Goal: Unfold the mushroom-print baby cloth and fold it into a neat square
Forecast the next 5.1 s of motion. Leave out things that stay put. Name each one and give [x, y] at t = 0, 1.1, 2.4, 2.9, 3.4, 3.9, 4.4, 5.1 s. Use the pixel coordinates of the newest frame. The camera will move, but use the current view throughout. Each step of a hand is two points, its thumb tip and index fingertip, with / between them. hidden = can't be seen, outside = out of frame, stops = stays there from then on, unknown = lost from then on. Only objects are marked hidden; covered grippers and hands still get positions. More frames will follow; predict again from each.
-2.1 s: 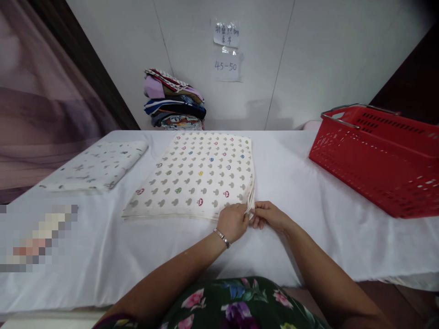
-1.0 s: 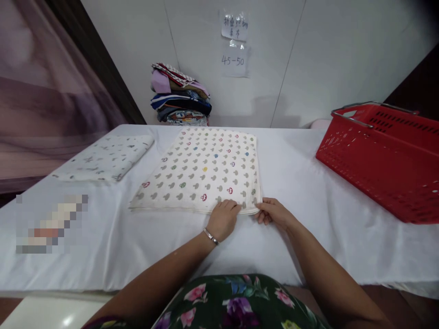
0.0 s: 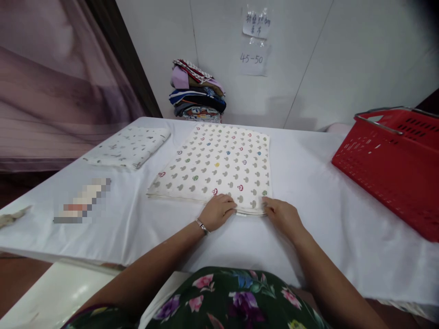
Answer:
left hand: [235, 210]/[238, 209] [236, 213]/[237, 212] [240, 210]/[236, 213] [238, 208]/[240, 210] [237, 205]/[240, 208] [239, 208]/[241, 211] [238, 214]/[239, 217] [237, 217]/[238, 218]
right hand: [266, 207]/[261, 199] [253, 218]/[249, 218] [254, 210]/[250, 208] [255, 209]/[249, 208] [252, 209]/[246, 207] [257, 208]/[248, 205] [254, 216]/[248, 216] [254, 220]/[250, 221]

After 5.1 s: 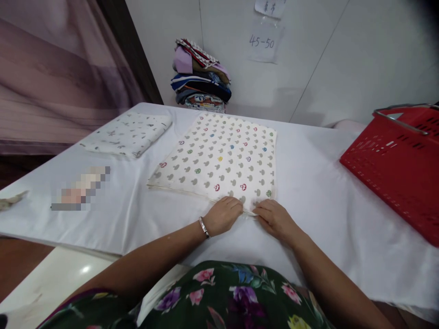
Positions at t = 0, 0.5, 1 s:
left hand: [240, 213]/[241, 214] [241, 217]/[243, 210] [233, 206]/[238, 205]

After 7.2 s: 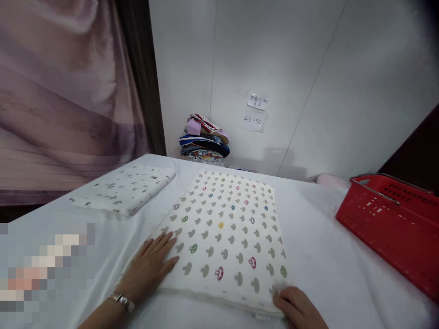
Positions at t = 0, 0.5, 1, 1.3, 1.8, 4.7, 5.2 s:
cream mushroom-print baby cloth: [225, 225] [225, 225] [224, 226] [225, 227] [224, 222] [257, 249] [251, 182]
left hand: [174, 258]/[176, 240] [278, 324]/[273, 289] [278, 302]/[265, 291] [274, 293]/[262, 290] [258, 270]/[252, 273] [175, 290]/[176, 295] unknown
right hand: [282, 314]/[272, 302] [290, 289]/[277, 277] [287, 277]/[280, 263] [278, 242]/[273, 235] [268, 203]/[264, 201] unknown

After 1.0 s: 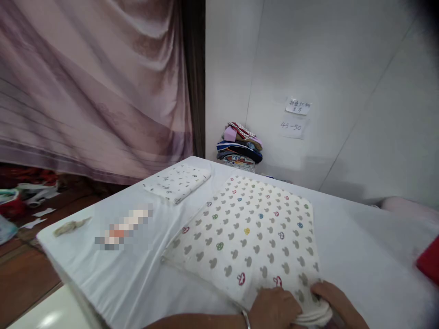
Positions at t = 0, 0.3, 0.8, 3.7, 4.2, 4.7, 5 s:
cream mushroom-print baby cloth: [250, 231] [252, 232] [251, 227] [284, 264] [284, 192] [296, 183] [281, 224]
left hand: outside/[291, 318] [302, 323]/[287, 313] [283, 287]/[275, 287] [203, 272]/[204, 278] unknown
right hand: [323, 315]/[314, 293] [313, 268]/[307, 257] [303, 218]/[299, 215] unknown

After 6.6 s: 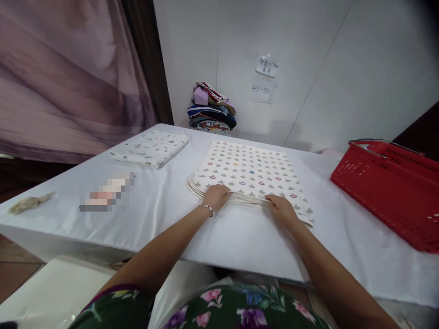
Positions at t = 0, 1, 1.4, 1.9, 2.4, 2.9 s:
left hand: [231, 193]/[230, 196] [246, 203]/[251, 203] [249, 199]/[251, 203] [251, 209]/[252, 212] stops
right hand: [269, 202]/[263, 198] [271, 204]/[266, 200] [271, 201]/[266, 201] [270, 209]/[265, 208] [260, 215]/[258, 216] [260, 187]/[260, 189]

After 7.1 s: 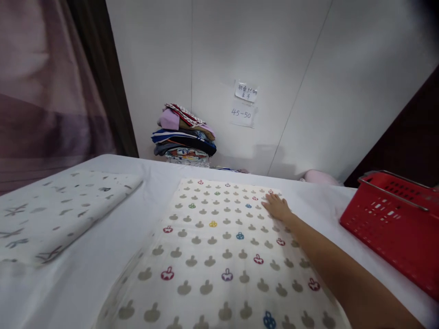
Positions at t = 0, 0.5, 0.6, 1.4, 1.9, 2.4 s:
cream mushroom-print baby cloth: [230, 239] [230, 239] [230, 239] [236, 243] [242, 259] [242, 261]
right hand: [263, 201]/[265, 194] [271, 200]/[272, 195] [272, 199]/[274, 194] [321, 275]/[312, 259] outside outside

